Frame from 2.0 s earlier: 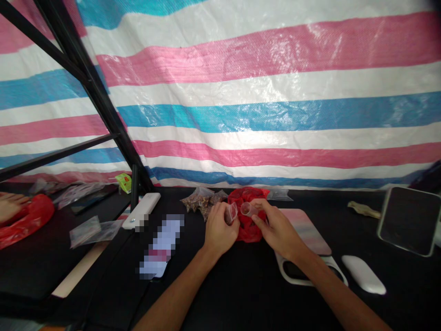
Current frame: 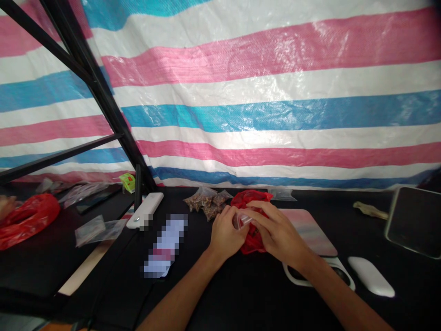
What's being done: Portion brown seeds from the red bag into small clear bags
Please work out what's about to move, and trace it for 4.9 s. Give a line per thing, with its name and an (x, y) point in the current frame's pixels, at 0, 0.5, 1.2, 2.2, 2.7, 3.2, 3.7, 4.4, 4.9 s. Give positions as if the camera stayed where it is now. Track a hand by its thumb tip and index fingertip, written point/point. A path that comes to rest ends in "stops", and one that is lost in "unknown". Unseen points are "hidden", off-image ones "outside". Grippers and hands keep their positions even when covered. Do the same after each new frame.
red plastic bag of seeds: (251, 219) (251, 219) (251, 219) (251, 219) (251, 219) (254, 241) (262, 266) stops
small clear measuring cup: (245, 218) (255, 226) (266, 256) stops
small clear zip bag: (238, 221) (222, 211) (282, 202) (298, 224) (294, 221) (277, 223) (259, 225) (250, 223) (251, 223)
left hand: (245, 221)/(243, 220) (228, 205)/(230, 210) (237, 209)/(241, 202) (220, 204)/(228, 211) (220, 204)/(227, 210) (235, 223)/(242, 217) (255, 224)/(255, 213) (244, 210)/(247, 220) (244, 212)/(247, 214)
right hand: (256, 221)/(240, 211) (254, 219)/(248, 203) (281, 208)/(274, 193) (306, 203)/(297, 202) (287, 222)/(278, 202) unknown

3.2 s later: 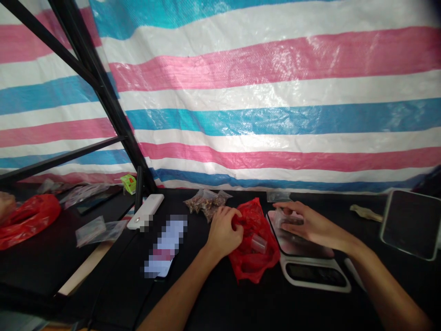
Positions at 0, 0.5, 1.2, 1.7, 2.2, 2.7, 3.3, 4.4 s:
red plastic bag of seeds: (254, 243) (261, 267) (259, 265) (259, 265) (259, 265) (259, 265) (259, 265) (257, 261)
small clear zip bag: (276, 225) (258, 227) (250, 225) (250, 226) (250, 225) (249, 221) (252, 224) (258, 200)
left hand: (234, 226)/(241, 219) (254, 226)/(254, 215) (243, 212)/(247, 222) (244, 214)/(247, 217) (247, 217)/(248, 217) (245, 217)/(246, 220) (248, 220)/(251, 218) (246, 230)/(250, 214)

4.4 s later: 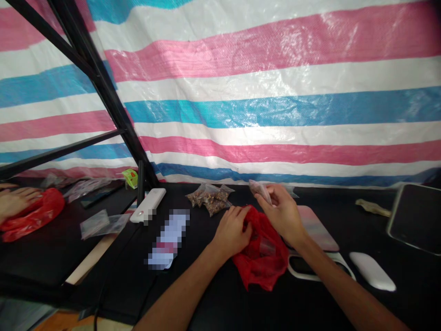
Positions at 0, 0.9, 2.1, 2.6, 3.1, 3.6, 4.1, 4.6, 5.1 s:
red plastic bag of seeds: (260, 251) (254, 238) (242, 239) (254, 243) (264, 248) (261, 244) stops
small clear measuring cup: (267, 247) (267, 233) hidden hidden (269, 210) (267, 203) (266, 205) (266, 207) (266, 209)
small clear zip bag: (261, 192) (229, 192) stops
left hand: (249, 221)/(253, 206) (248, 231)/(252, 232) (241, 221)/(248, 215) (240, 223)/(255, 225) (239, 230)/(243, 232) (241, 222)/(242, 225) stops
right hand: (257, 191)/(261, 196) (270, 239)/(256, 228) (274, 259)/(247, 250) (296, 263)/(268, 263) (273, 216)/(264, 208) (266, 202)/(260, 190) (252, 202)/(250, 204) (257, 202)/(254, 204) (262, 209)/(252, 211)

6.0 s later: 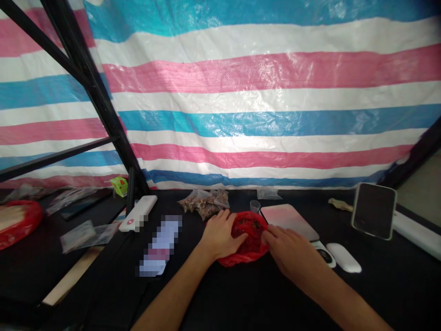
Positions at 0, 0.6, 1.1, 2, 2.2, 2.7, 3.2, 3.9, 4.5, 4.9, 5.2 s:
red plastic bag of seeds: (246, 239) (251, 244) (252, 248) stops
small clear zip bag: (220, 198) (220, 198) (220, 198) (230, 210) (234, 208) (246, 211) (247, 218) (242, 209) (238, 206) stops
small clear zip bag: (201, 197) (201, 197) (201, 197) (201, 197) (201, 197) (201, 197) (201, 197) (201, 197) (200, 195) (235, 207) (235, 208)
left hand: (247, 235)/(239, 219) (250, 244)/(241, 220) (220, 206)/(225, 210) (231, 209)/(232, 215) (231, 210)/(233, 213) (236, 223)/(237, 220) (252, 244)/(244, 219) (234, 214)/(235, 207) (210, 201)/(212, 197) (231, 211)/(235, 210) (231, 211)/(234, 212)
right hand: (278, 244)/(266, 244) (273, 239)/(264, 232) (236, 204)/(233, 205) (236, 208)/(236, 212) (240, 205)/(240, 203) (242, 206)/(240, 194) (246, 228)/(235, 202) (248, 201)/(246, 203) (248, 198)/(243, 196) (241, 204)/(238, 207) (241, 206)/(239, 210)

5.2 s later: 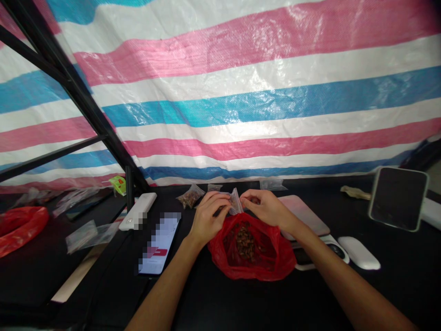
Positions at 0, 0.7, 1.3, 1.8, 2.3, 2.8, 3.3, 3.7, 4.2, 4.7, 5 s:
small clear zip bag: (234, 202) (233, 208) (231, 206) (243, 207) (250, 218) (246, 220) (241, 221) (243, 223) (237, 196) (237, 194) (231, 190)
left hand: (229, 206)/(233, 207) (235, 207)/(233, 209) (228, 207)/(225, 215) (233, 219)/(232, 225) (232, 237)/(238, 222) (225, 217)/(225, 208) (243, 236)/(242, 206) (233, 237)/(245, 213) (211, 195)/(213, 192) (216, 205)/(214, 195) (214, 204)/(216, 196)
right hand: (241, 200)/(238, 204) (235, 207)/(232, 211) (238, 211)/(239, 213) (240, 195)/(238, 184) (246, 223)/(234, 190) (245, 230)/(231, 193) (239, 229)/(228, 194) (240, 225)/(230, 194) (243, 195)/(246, 190) (248, 201)/(243, 201) (242, 203)/(236, 200)

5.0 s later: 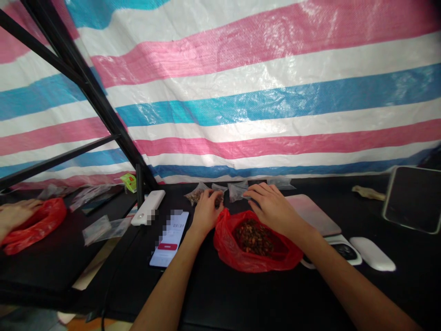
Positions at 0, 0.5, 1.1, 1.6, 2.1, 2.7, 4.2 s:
small clear zip bag: (239, 188) (239, 188) (239, 188) (237, 180) (253, 219) (259, 210) (249, 186)
small clear zip bag: (218, 189) (218, 189) (218, 189) (218, 189) (218, 189) (218, 189) (237, 206)
left hand: (221, 202)/(223, 194) (216, 194)/(217, 189) (215, 197)/(215, 195) (213, 197)/(214, 194) (212, 196)/(213, 194) (213, 196)/(214, 194) (240, 208)/(239, 209)
right hand: (250, 201)/(243, 198) (245, 204)/(242, 195) (256, 185)/(251, 182) (242, 176)/(243, 177) (277, 215)/(259, 216) (274, 216)/(266, 215) (243, 208)/(244, 212)

